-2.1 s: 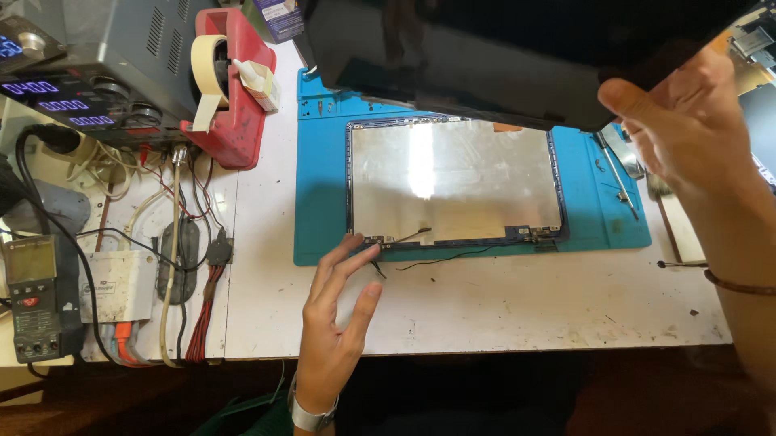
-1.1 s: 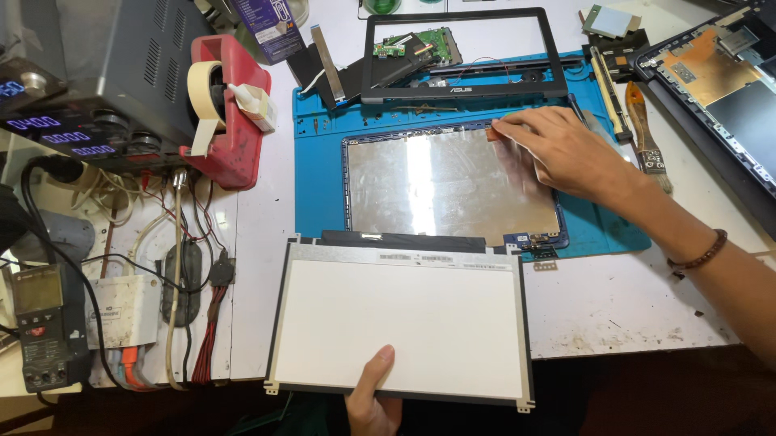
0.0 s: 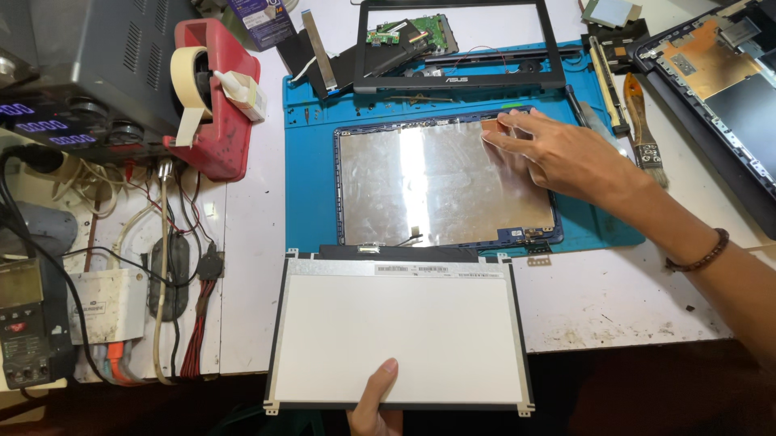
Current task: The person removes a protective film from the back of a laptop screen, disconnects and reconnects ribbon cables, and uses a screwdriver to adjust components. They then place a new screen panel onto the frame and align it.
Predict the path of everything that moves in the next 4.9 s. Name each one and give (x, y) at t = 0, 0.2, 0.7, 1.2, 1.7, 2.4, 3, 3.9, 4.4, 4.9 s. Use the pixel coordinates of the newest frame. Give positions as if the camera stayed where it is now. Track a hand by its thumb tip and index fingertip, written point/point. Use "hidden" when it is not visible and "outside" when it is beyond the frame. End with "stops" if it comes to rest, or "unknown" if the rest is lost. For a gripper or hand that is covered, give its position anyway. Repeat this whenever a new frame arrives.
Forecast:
laptop LCD screen panel: (399, 332) (424, 353) (462, 323) (460, 325) (450, 334) (454, 332) stops
left hand: (394, 365)/(376, 351) (419, 390)/(406, 380) (448, 354)/(428, 325) (448, 356)/(423, 326) (438, 363)/(408, 335) (440, 364)/(416, 331) stops
right hand: (533, 158)/(483, 132) (513, 161)/(480, 139) (422, 234)/(421, 232) (414, 232)/(418, 236) (417, 243)/(408, 247) stops

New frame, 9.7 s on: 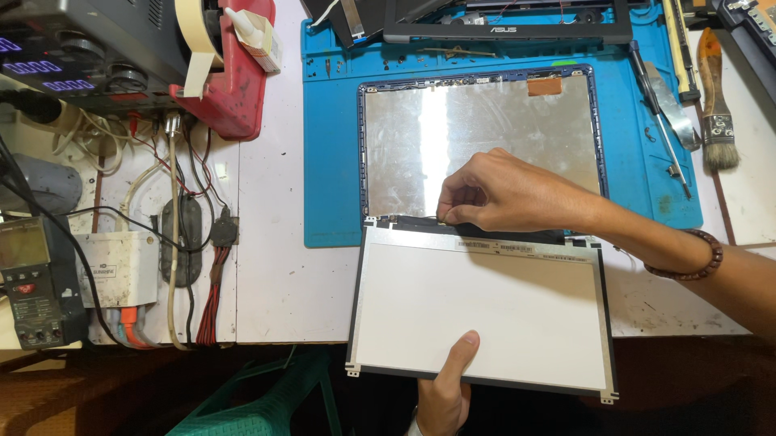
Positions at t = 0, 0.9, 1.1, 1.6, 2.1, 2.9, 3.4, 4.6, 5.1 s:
laptop LCD screen panel: (481, 306) (481, 305) (480, 305) (481, 305) (483, 304) (480, 304) (481, 307) (465, 145) (480, 136)
left hand: (473, 334)/(449, 300) (472, 334)/(445, 297) (470, 334)/(445, 303) (465, 336)/(441, 302) (465, 336)/(444, 302) (462, 336)/(445, 305) (460, 333)/(440, 293) (325, 294)/(344, 230) (335, 119)/(346, 97)
right hand: (445, 216)/(441, 225) (454, 222)/(445, 224) (453, 226)/(444, 221) (438, 201)/(432, 207) (439, 224)/(443, 220) (438, 227)/(441, 217) (468, 336)/(455, 263) (569, 86)/(532, 64) (534, 67)/(501, 54)

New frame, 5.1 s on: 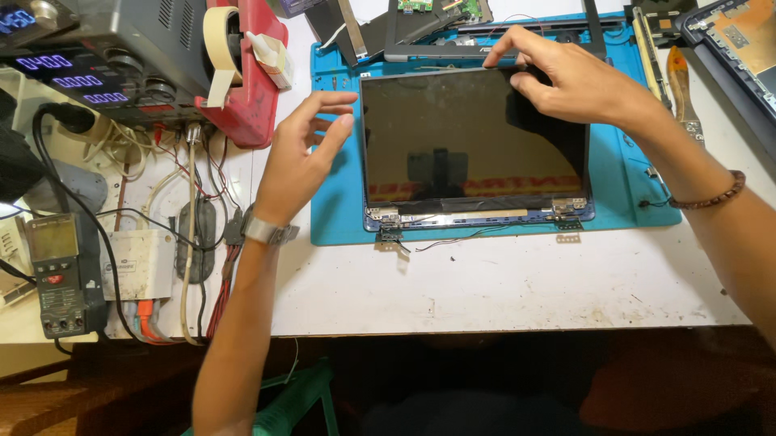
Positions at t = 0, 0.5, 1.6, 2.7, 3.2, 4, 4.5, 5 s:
left hand: (345, 118)/(355, 100) (425, 202)/(407, 104) (425, 204)/(410, 104) (378, 156)/(388, 92) (382, 162)/(384, 88) (388, 169)/(386, 94) (389, 170)/(391, 97) (416, 233)/(404, 225)
right hand: (520, 76)/(491, 66) (505, 88)/(482, 81) (482, 127)/(490, 86) (482, 127)/(490, 88) (480, 126)/(487, 88) (482, 129)/(490, 90) (481, 125)/(486, 87) (481, 120)/(484, 79)

